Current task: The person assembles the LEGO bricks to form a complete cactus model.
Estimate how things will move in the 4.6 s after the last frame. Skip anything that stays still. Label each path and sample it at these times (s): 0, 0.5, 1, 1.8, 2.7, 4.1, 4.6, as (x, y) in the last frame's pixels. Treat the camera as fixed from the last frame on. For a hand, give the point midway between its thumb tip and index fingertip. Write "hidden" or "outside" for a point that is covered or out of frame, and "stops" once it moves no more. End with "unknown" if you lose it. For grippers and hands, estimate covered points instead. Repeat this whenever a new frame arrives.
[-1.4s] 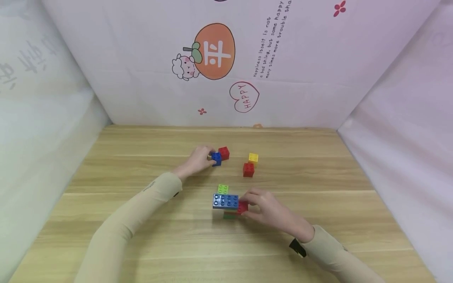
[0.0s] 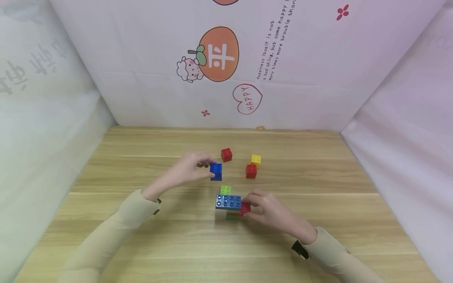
small blue square brick: (216, 171) (214, 183) (213, 191) (215, 195) stops
left hand: (220, 171) (217, 182) (217, 191) (219, 195) (221, 196) stops
right hand: (247, 210) (247, 210) (247, 210) (247, 210) (241, 204) stops

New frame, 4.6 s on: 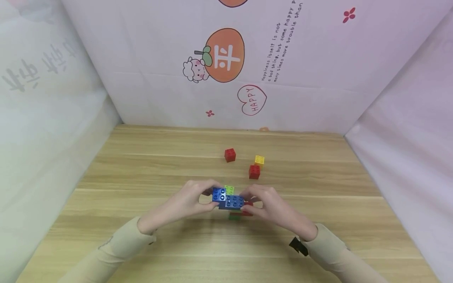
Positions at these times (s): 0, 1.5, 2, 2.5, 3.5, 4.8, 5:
small blue square brick: (219, 197) (219, 197) (218, 197) (213, 197) (208, 197) (209, 193) (209, 188)
lime green square brick: (230, 190) (230, 190) (230, 190) (230, 190) (229, 190) (236, 186) (239, 184)
multicolored LEGO cactus assembly: (234, 206) (234, 206) (233, 206) (228, 206) (224, 206) (225, 201) (225, 197)
left hand: (225, 198) (233, 207) (236, 205) (229, 207) (226, 207) (227, 202) (228, 197)
right hand: (244, 204) (244, 204) (244, 203) (245, 193) (235, 191) (242, 187) (244, 186)

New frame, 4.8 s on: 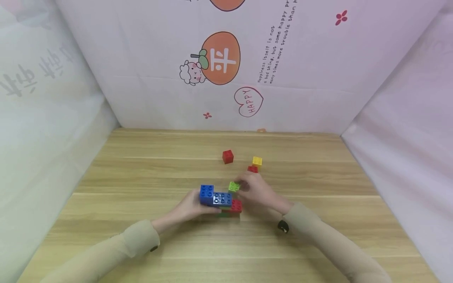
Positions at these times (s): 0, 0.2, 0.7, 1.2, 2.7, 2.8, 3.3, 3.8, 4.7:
small blue square brick: (207, 194) (207, 189) (207, 184) stops
lime green square brick: (234, 187) (237, 185) (242, 184) (242, 189) stops
multicolored LEGO cactus assembly: (223, 203) (223, 198) (223, 194) stops
left hand: (225, 203) (226, 198) (226, 193) (224, 189) stops

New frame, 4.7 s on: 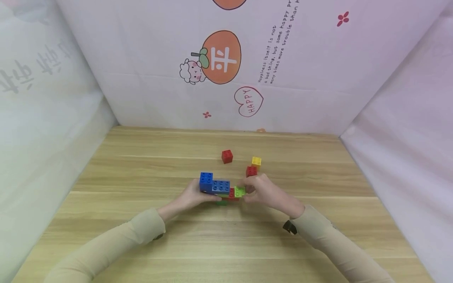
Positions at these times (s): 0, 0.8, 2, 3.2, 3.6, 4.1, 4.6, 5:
red square brick: (251, 171) (251, 171) (251, 173) (252, 177) (251, 177) (250, 182) (248, 185) (247, 188)
right hand: (245, 194) (246, 190) (259, 173) (259, 177) (258, 178) (255, 182) (251, 186) (251, 188)

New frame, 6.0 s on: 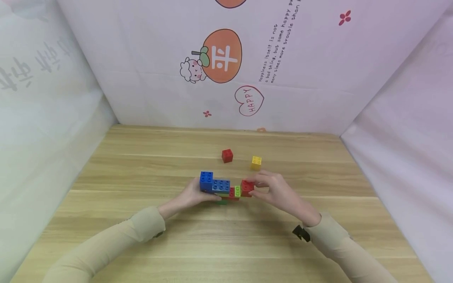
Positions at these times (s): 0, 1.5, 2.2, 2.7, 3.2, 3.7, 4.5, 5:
yellow square brick: (256, 163) (256, 163) (256, 162) (256, 163) (256, 164) (255, 164) (241, 167) (234, 171)
right hand: (251, 188) (260, 171) (265, 160) (264, 163) (263, 164) (262, 163) (247, 169) (241, 173)

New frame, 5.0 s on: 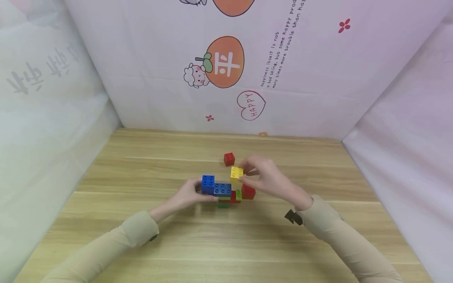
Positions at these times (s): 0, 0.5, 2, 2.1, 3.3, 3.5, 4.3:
yellow square brick: (236, 175) (230, 181) (226, 184) stops
right hand: (243, 176) (236, 183) (233, 185) (233, 186) (233, 186) (233, 186) (238, 180)

